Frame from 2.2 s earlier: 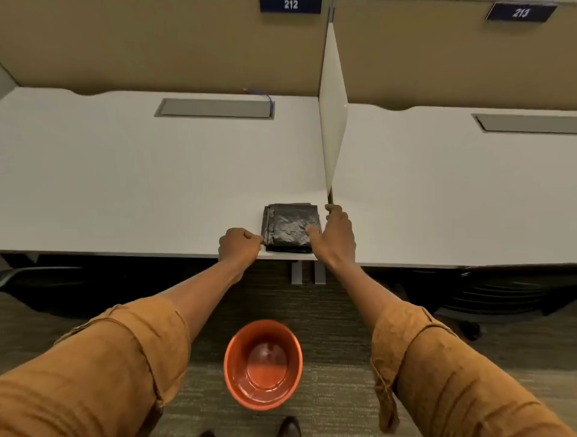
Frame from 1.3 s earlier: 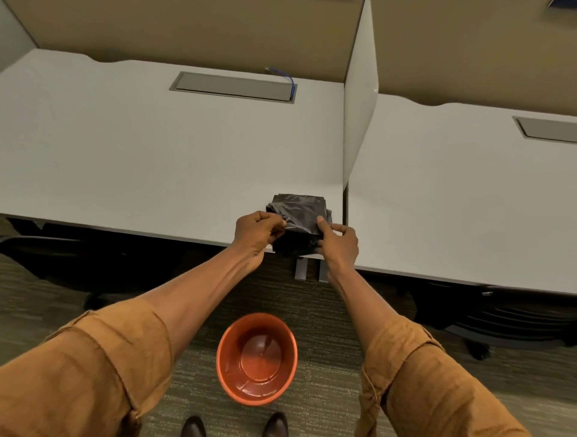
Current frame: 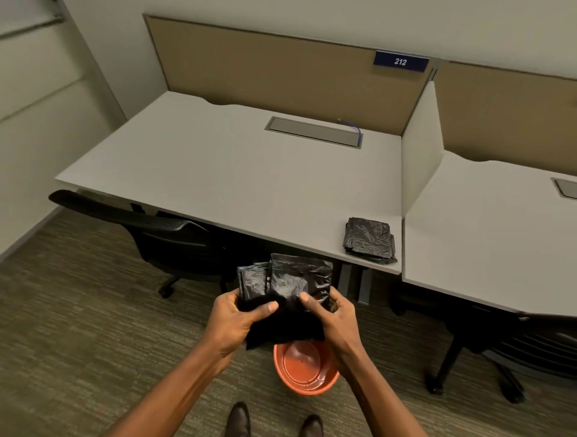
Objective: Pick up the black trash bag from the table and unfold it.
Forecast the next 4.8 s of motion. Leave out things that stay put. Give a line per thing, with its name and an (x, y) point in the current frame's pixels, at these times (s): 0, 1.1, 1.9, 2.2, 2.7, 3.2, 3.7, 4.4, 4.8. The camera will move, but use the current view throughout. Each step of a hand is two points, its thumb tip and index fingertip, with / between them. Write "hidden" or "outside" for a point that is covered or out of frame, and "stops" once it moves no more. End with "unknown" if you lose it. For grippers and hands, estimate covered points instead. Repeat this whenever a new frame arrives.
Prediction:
black trash bag: (286, 297) (264, 298) (292, 330) (279, 344) (288, 358) (282, 339) (288, 336) (301, 366) (287, 362)
left hand: (276, 307)/(270, 291) (277, 320)/(270, 293) (263, 291)/(273, 311) (281, 312)/(284, 309) (293, 355)/(279, 327) (274, 305)/(276, 312) (260, 301)/(258, 309) (312, 355)/(287, 314) (249, 323)/(263, 319)
right hand: (301, 296)/(306, 292) (277, 282)/(285, 294) (294, 313)/(293, 312) (290, 316)/(291, 315) (311, 310)/(316, 298) (300, 295)/(323, 280) (342, 311)/(334, 296) (301, 291)/(302, 292) (300, 331)/(308, 314)

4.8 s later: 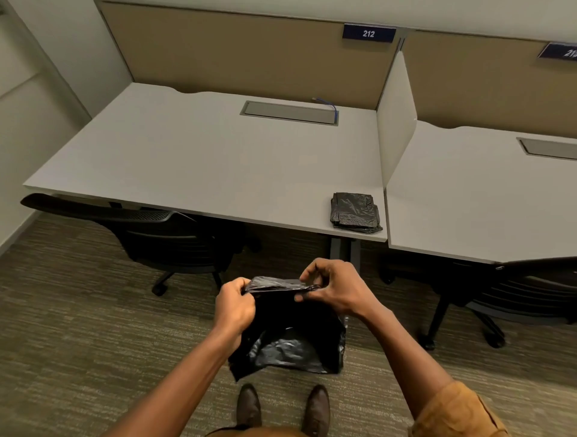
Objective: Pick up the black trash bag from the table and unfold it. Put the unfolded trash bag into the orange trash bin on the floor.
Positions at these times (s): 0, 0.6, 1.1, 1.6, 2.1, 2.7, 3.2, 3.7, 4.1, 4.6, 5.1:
black trash bag: (288, 328) (281, 328) (288, 318) (305, 317) (323, 312) (324, 316) (318, 325) (309, 347) (307, 346) (307, 336) (305, 331)
left hand: (248, 299)/(262, 294) (222, 291)/(237, 290) (216, 306)/(226, 294) (230, 293)/(234, 303) (254, 299)/(261, 308) (269, 305)/(279, 305) (266, 315)/(272, 321) (261, 337)/(263, 343) (266, 334)/(271, 341) (272, 314)/(279, 322) (268, 309)/(271, 306)
right hand: (298, 299)/(304, 283) (355, 305)/(354, 302) (351, 310)/(346, 303) (384, 305)/(381, 308) (394, 314)/(393, 314) (385, 327)/(384, 330) (373, 332)/(372, 336) (355, 355)/(353, 360) (349, 355)/(348, 354) (346, 337)/(342, 340) (343, 325)/(344, 320)

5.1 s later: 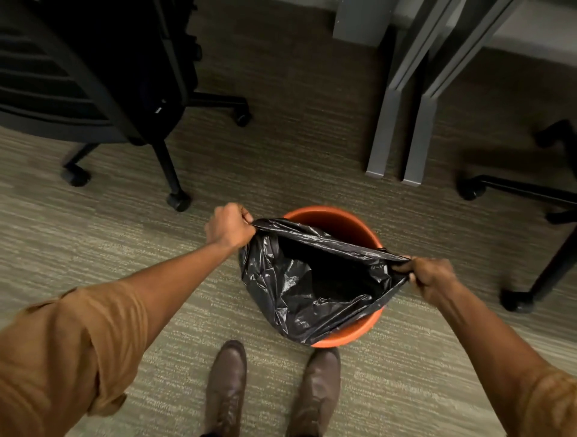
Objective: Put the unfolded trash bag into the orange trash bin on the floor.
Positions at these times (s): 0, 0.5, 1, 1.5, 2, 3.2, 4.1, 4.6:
black trash bag: (316, 277) (318, 286) (315, 302) (317, 296) (320, 288) (323, 278) (321, 272) (320, 277)
left hand: (246, 229)/(252, 224) (248, 257)/(246, 260) (244, 259)/(244, 273) (249, 258)/(253, 262) (252, 236)/(252, 233) (264, 215)/(269, 215) (280, 205)/(281, 205) (271, 228)/(272, 230)
right hand: (393, 273)/(398, 265) (398, 298)/(397, 294) (385, 335)/(387, 343) (388, 321)/(390, 326) (400, 300)/(398, 282) (397, 254)/(400, 251) (376, 228)/(379, 228) (370, 257)/(370, 256)

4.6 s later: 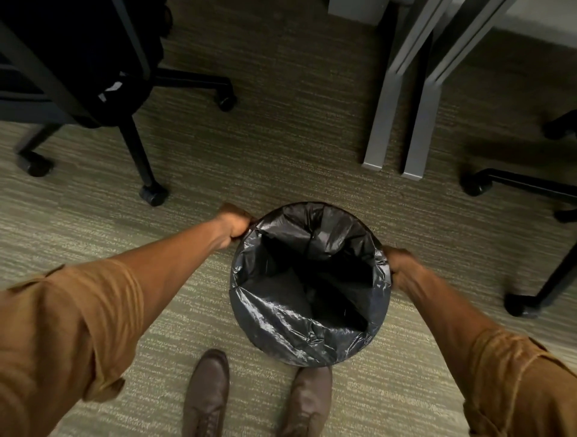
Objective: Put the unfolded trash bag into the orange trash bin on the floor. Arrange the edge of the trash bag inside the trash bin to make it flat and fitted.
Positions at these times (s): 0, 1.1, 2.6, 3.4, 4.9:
left hand: (255, 226)/(256, 229) (294, 343)/(260, 304) (272, 244)/(239, 217) (300, 343)/(275, 328) (250, 257)/(243, 233)
right hand: (367, 260)/(367, 259) (322, 319)/(323, 266) (299, 308)/(318, 307) (294, 274)/(298, 238) (312, 226)/(304, 209)

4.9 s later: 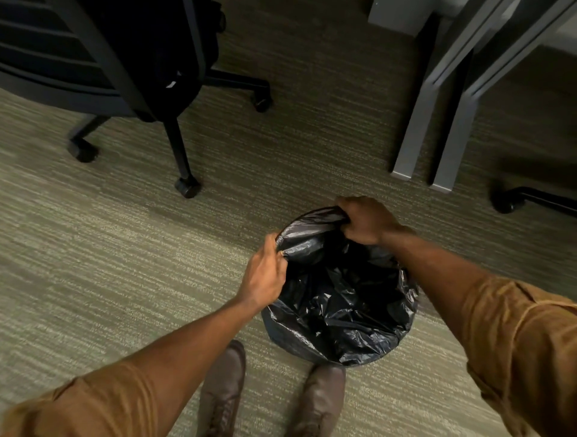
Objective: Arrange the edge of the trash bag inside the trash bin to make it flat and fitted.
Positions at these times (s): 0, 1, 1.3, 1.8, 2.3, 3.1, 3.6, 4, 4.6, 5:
black trash bag: (342, 287) (338, 283) stops
left hand: (281, 254)/(275, 231) (296, 308)/(245, 321) (299, 326)/(277, 320) (300, 317)/(286, 323) (326, 343)/(329, 350) (320, 349)/(322, 340) (333, 321)/(318, 374) (346, 324)/(335, 305) (346, 319)/(339, 295) (327, 266)/(329, 244)
right hand: (343, 229)/(336, 212) (373, 307)/(433, 320) (364, 312)/(406, 323) (411, 301)/(413, 316) (364, 332)/(389, 343) (372, 329)/(378, 319) (395, 278)/(435, 248) (343, 307)/(340, 288) (347, 285)/(342, 253) (337, 299)/(339, 261)

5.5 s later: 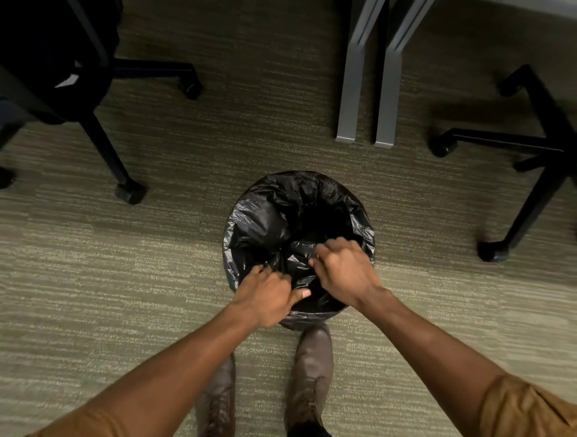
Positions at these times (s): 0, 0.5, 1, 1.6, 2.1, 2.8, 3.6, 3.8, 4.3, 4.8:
left hand: (305, 286)/(282, 284) (277, 296)/(256, 323) (273, 310)/(274, 309) (294, 314)/(299, 307) (296, 315)/(297, 307) (300, 295)/(289, 344) (240, 219)/(244, 182) (245, 220)/(246, 182) (244, 219)/(244, 194) (263, 209)/(226, 194)
right hand: (314, 260)/(320, 255) (348, 247)/(378, 233) (349, 239)/(374, 230) (315, 278)/(338, 288) (334, 275)/(339, 275) (341, 216)/(385, 192) (306, 190)/(300, 166) (312, 183)/(322, 168) (335, 211)/(355, 189) (364, 219)/(381, 207)

